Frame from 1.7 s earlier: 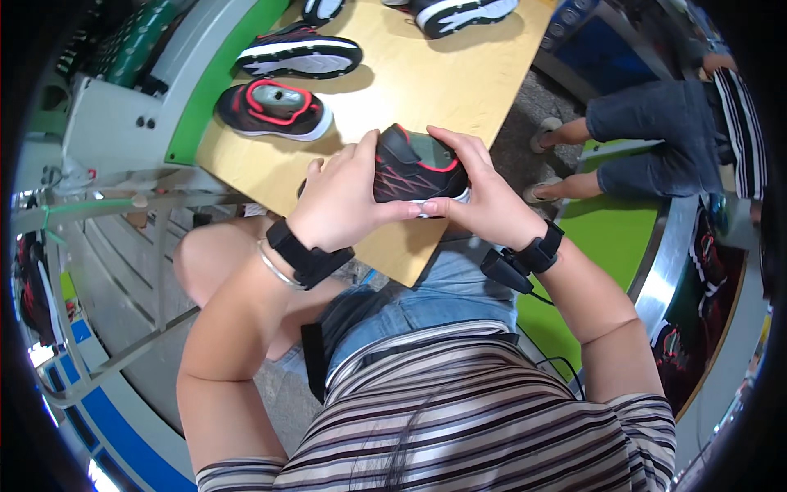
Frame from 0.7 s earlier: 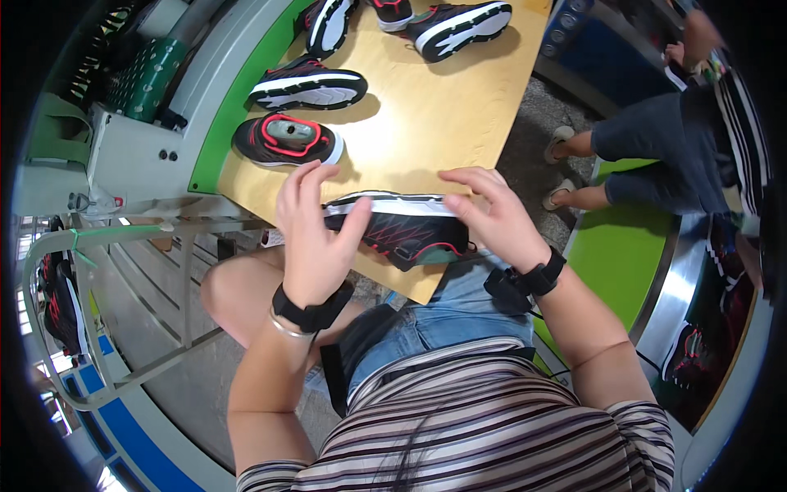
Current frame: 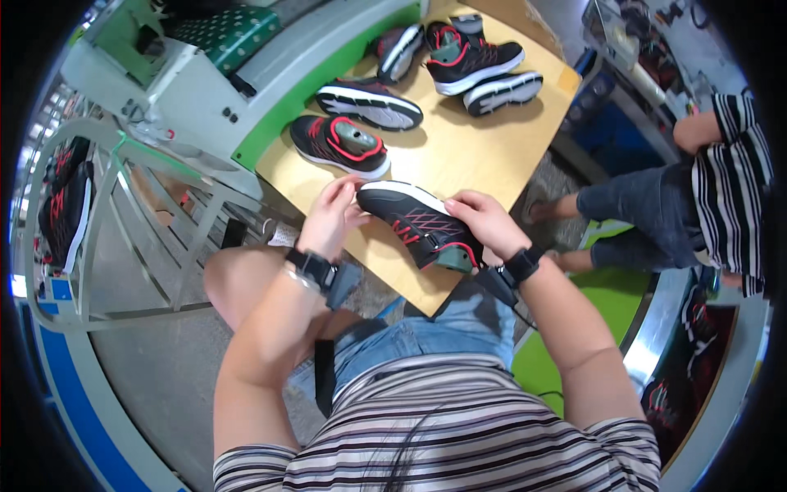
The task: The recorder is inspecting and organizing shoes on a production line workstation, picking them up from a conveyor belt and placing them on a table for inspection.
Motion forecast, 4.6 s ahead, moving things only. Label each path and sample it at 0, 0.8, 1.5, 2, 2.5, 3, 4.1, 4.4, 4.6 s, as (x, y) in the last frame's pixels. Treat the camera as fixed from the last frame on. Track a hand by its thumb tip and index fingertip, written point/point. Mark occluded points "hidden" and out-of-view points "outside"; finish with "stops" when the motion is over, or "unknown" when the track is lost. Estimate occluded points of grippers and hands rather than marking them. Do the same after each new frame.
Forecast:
black and red sneaker: (418, 224) (312, 190) (312, 166) stops
black and red sneaker: (339, 145) (339, 145) (334, 140) outside outside stops
black and red sneaker: (369, 105) (386, 110) (466, 154) (397, 5) outside outside outside outside hidden
black and red sneaker: (503, 93) (503, 93) (503, 93) (503, 93) (503, 93) (503, 93) (519, 123) (498, 112) (477, 115)
black and red sneaker: (475, 64) (475, 64) (475, 64) (475, 64) (475, 64) (475, 64) (358, 94) (403, 131) (400, 132)
left hand: (353, 183)/(363, 174) (348, 203)/(291, 186) (369, 149)/(311, 139) (236, 11)/outside (275, 62)/(236, 35) (318, 199)/(271, 174) (365, 100)/(327, 91) (407, 182)/(384, 130) (411, 144)/(384, 117)
right hand: (446, 203)/(444, 210) (420, 126)/(419, 97) (447, 180)/(487, 140) (436, 20)/outside (414, 8)/outside (481, 56)/(497, 53) (533, 121)/(548, 122) (487, 137)/(506, 104) (476, 152)/(499, 120)

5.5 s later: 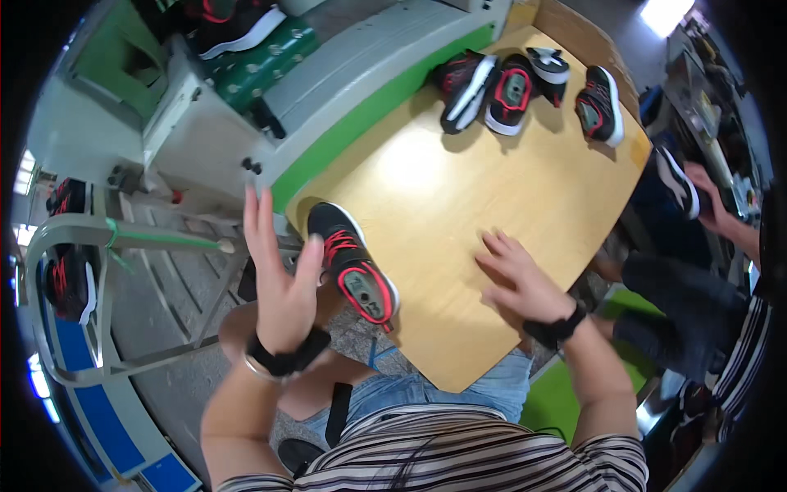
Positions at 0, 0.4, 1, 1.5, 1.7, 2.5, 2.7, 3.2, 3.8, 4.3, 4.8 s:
black and red sneaker: (352, 264) (355, 266) (349, 261) (350, 260) (347, 253) (229, 17) stops
black and red sneaker: (293, 66) (227, 20) hidden hidden hidden hidden hidden hidden hidden hidden hidden
black and red sneaker: (509, 93) (509, 93) (509, 93) (509, 93) (509, 93) (509, 93) (509, 93) (512, 90) (545, 196) (565, 258) (543, 237)
black and red sneaker: (674, 182) (674, 182) (543, 199) (524, 273) (534, 233) outside outside outside outside hidden hidden
black and red sneaker: hidden hidden hidden hidden hidden hidden (578, 49) (388, 73) (404, 76) (454, 171) (431, 195)
left hand: (313, 241)/(266, 188) (378, 283)/(324, 244) (385, 281)/(324, 241) (385, 285)/(330, 244) (329, 270)/(312, 212) (340, 200)/(321, 125) (351, 240)/(327, 181) (420, 110)/(353, 104) (428, 108)/(369, 81) (448, 195)/(437, 143) (482, 196)/(403, 170)
right hand: (484, 293)/(475, 253) (561, 247)/(602, 212) (583, 197)/(585, 164) (499, 321)/(552, 271) (540, 266)/(570, 230) (594, 164)/(597, 157) (622, 259)/(627, 252) (499, 97)/(528, 72) (544, 236)/(569, 189) (575, 294)/(594, 250) (522, 277)/(565, 235)

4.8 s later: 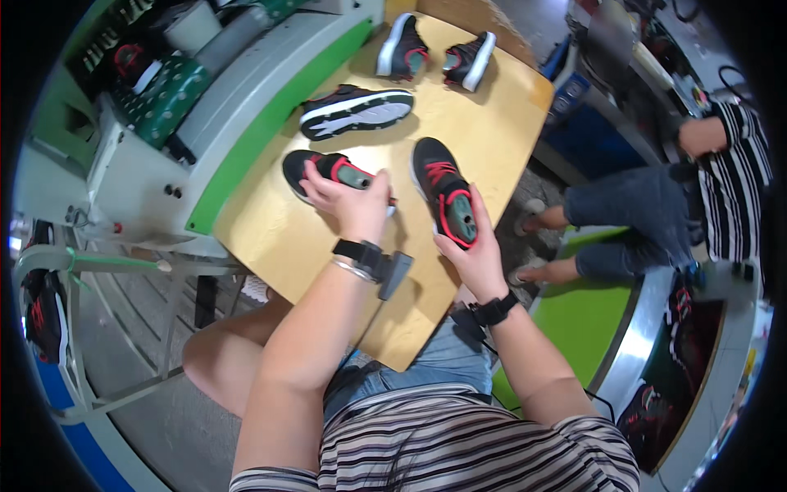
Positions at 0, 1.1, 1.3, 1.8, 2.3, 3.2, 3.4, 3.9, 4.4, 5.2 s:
black and red sneaker: (357, 113) (337, 138) (357, 198) (374, 186) (426, 208) (374, 179) (305, 29) outside stops
black and red sneaker: (445, 192) outside outside outside outside outside outside hidden hidden hidden
black and red sneaker: (469, 61) (469, 61) (469, 61) (469, 61) (469, 61) (469, 61) (469, 61) (469, 61) (468, 55) (452, 119)
black and red sneaker: (334, 181) (140, 62) (140, 62) (140, 62) (140, 62) (140, 62) (140, 62) hidden hidden hidden
black and red sneaker: hidden (542, 92) (542, 92) (542, 92) (322, 117) (291, 216) (196, 114) (150, 61) stops
black and red sneaker: hidden hidden hidden hidden hidden hidden hidden (337, 18) (337, 18) (343, 172)
left hand: (382, 171)/(307, 165) (283, 127)/(230, 87) (325, 247)/(324, 183) (365, 236)/(351, 188) (317, 162)/(291, 122) (278, 218)/(255, 187) (175, 135)/(158, 101) (248, 137)/(200, 87) (334, 124)/(299, 72) (355, 194)/(366, 162)
right hand: (441, 238)/(475, 188) (348, 136)/(367, 120) (381, 270)/(367, 230) (376, 269)/(404, 215) (420, 254)/(457, 209) (397, 192)/(412, 153) (326, 35)/outside (332, 163)/(315, 139) (436, 63)/(436, 48) (458, 146)/(475, 113)

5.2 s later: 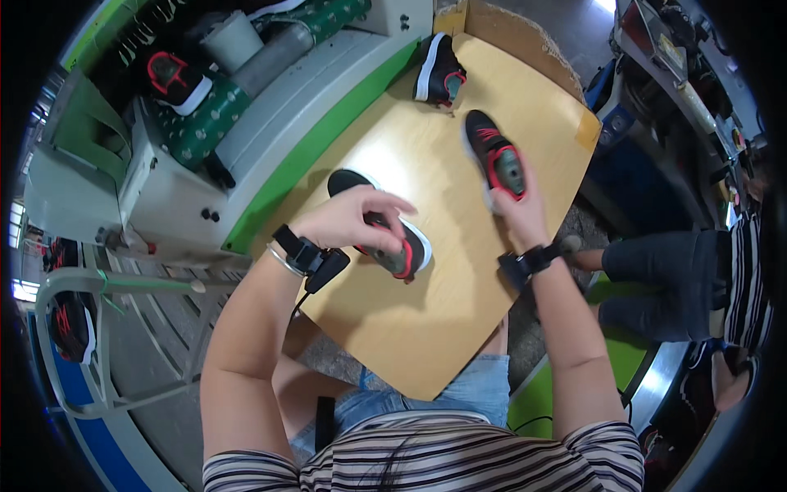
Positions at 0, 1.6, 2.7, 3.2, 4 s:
black and red sneaker: (494, 157) (463, 218) (463, 218) (471, 219) (423, 264)
black and red sneaker: (381, 226) (309, 261) (150, 100) stops
black and red sneaker: hidden hidden (353, 145) (360, 209) (336, 268)
left hand: (392, 239)/(405, 204) (336, 282)/(301, 245) (358, 133)/(341, 72) (381, 236)/(351, 193) (336, 276)/(305, 232)
right hand: (499, 187)/(517, 150) (406, 319)/(406, 268) (424, 172)/(420, 114) (482, 249)/(506, 199) (423, 313)/(457, 259)

